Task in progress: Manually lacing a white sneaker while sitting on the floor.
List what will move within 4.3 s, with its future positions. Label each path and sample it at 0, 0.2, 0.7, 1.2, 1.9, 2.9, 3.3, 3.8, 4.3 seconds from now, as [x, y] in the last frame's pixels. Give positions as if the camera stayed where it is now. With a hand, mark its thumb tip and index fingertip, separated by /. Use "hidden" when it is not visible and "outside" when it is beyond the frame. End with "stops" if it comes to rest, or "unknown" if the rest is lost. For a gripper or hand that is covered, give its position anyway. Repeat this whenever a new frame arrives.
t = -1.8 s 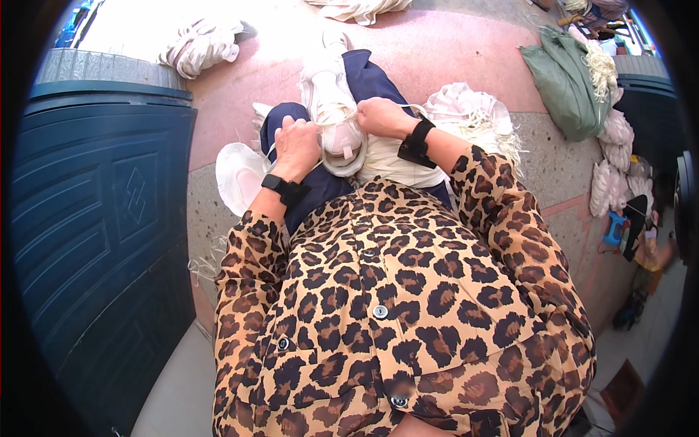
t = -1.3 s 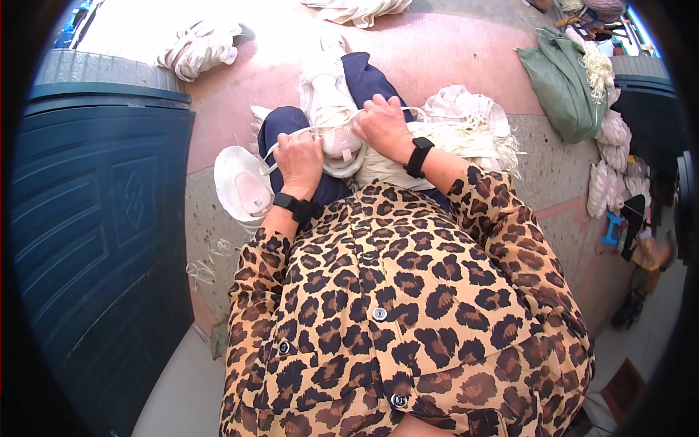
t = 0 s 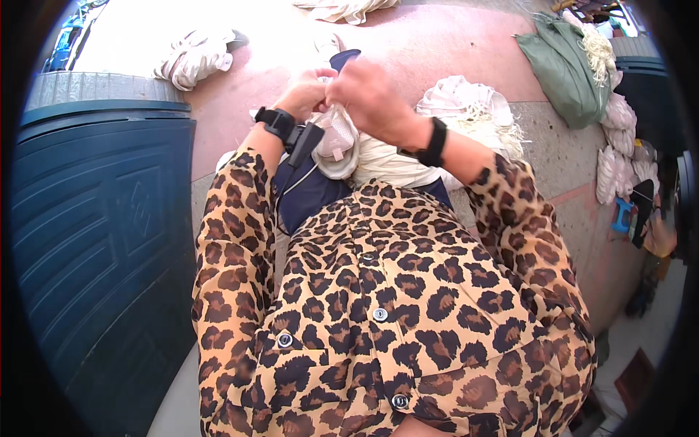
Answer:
white and pink sneaker upper: [334, 131] [336, 132] [327, 118] [334, 125] [329, 125] [329, 125] [326, 125] [328, 123] [329, 118]
flat white shoelace: [331, 106] [375, 73] [323, 125] [315, 125] [342, 101] [327, 117] stops
left hand: [346, 88]/[339, 79] [349, 98]/[342, 88] [299, 130]/[298, 130] [289, 129]/[283, 127] [291, 107]/[304, 116] [298, 146]/[302, 147] [306, 144]/[306, 145] [316, 138]/[307, 142] [314, 144]/[314, 143]
right hand: [345, 98]/[340, 96] outside [327, 138]/[327, 139] [324, 76]/[339, 89] outside [365, 118]/[368, 118] [361, 122]/[364, 124] stops

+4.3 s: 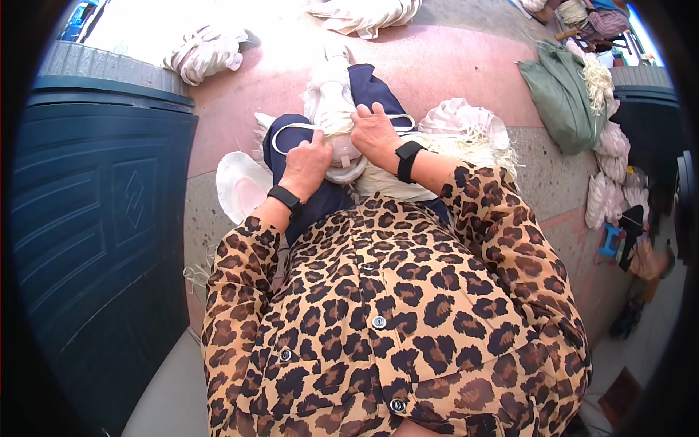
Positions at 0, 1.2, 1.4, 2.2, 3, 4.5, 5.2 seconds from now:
white and pink sneaker upper: [242, 186] [246, 192] [238, 187] [267, 131] [347, 129] [344, 124] [349, 126]
flat white shoelace: [336, 128] [345, 132] [346, 128] [363, 120] hidden hidden hidden
flat white shoelace: hidden hidden hidden hidden [404, 102] [409, 94] [391, 156]
left hand: [320, 154]/[321, 153] [222, 184]/[217, 192] [206, 184]/[205, 191] [224, 121]/[235, 128] [346, 191]/[348, 176] [352, 159]/[355, 162] [384, 211]/[388, 204]
right hand: [363, 137]/[365, 138] [400, 130]/[397, 128] [410, 111]/[404, 109] [287, 137]/[286, 130] [433, 96]/[428, 95] [394, 61]/[386, 68] [414, 75]/[415, 84]

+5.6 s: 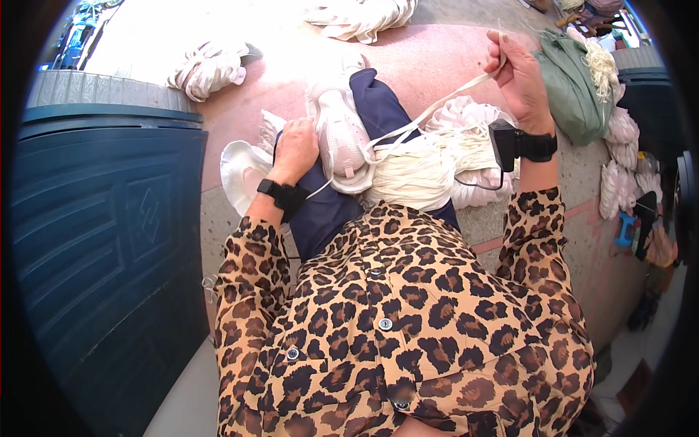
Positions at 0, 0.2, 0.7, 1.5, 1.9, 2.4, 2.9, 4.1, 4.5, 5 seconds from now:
flat white shoelace: [426, 114] [413, 128] [394, 141] [414, 126] [413, 126] [409, 122] [331, 115] [344, 120] stops
left hand: [318, 133]/[314, 127] [330, 138]/[325, 139] [322, 104]/[319, 105] [339, 125]/[332, 125] [339, 122]/[331, 123] [334, 130]/[328, 125] [194, 118]/[192, 121] [324, 134]/[324, 133] [319, 129]/[317, 131] [322, 122]/[318, 127]
right hand: [505, 38]/[490, 38] [460, 63]/[447, 61] [351, 127]/[351, 127] [352, 121]/[355, 123] [351, 123]/[355, 123] [347, 124]/[337, 114] [393, 118]/[393, 112] [367, 128]/[367, 128] [362, 122]/[362, 123] [359, 121]/[366, 118]

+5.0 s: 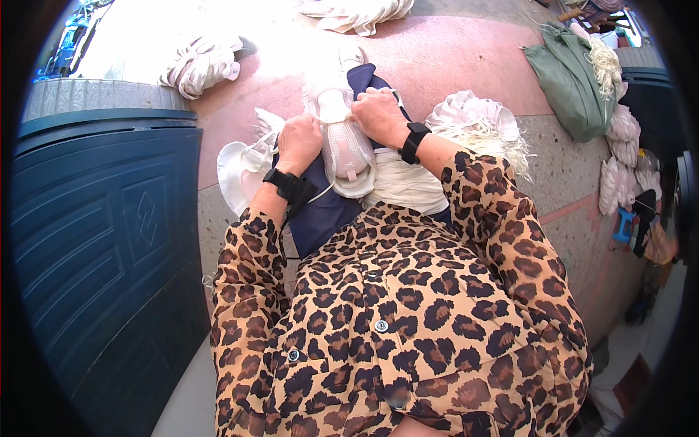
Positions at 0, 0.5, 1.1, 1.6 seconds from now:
white and pink sneaker upper: [345, 145] [347, 143] [346, 143] [336, 131]
left hand: [316, 121]/[313, 125] [330, 135]/[318, 130] [320, 134]/[317, 132] [320, 133]/[324, 130]
right hand: [354, 118]/[362, 114] [358, 126]/[360, 122] [356, 131]/[358, 128] [339, 153]/[327, 150]

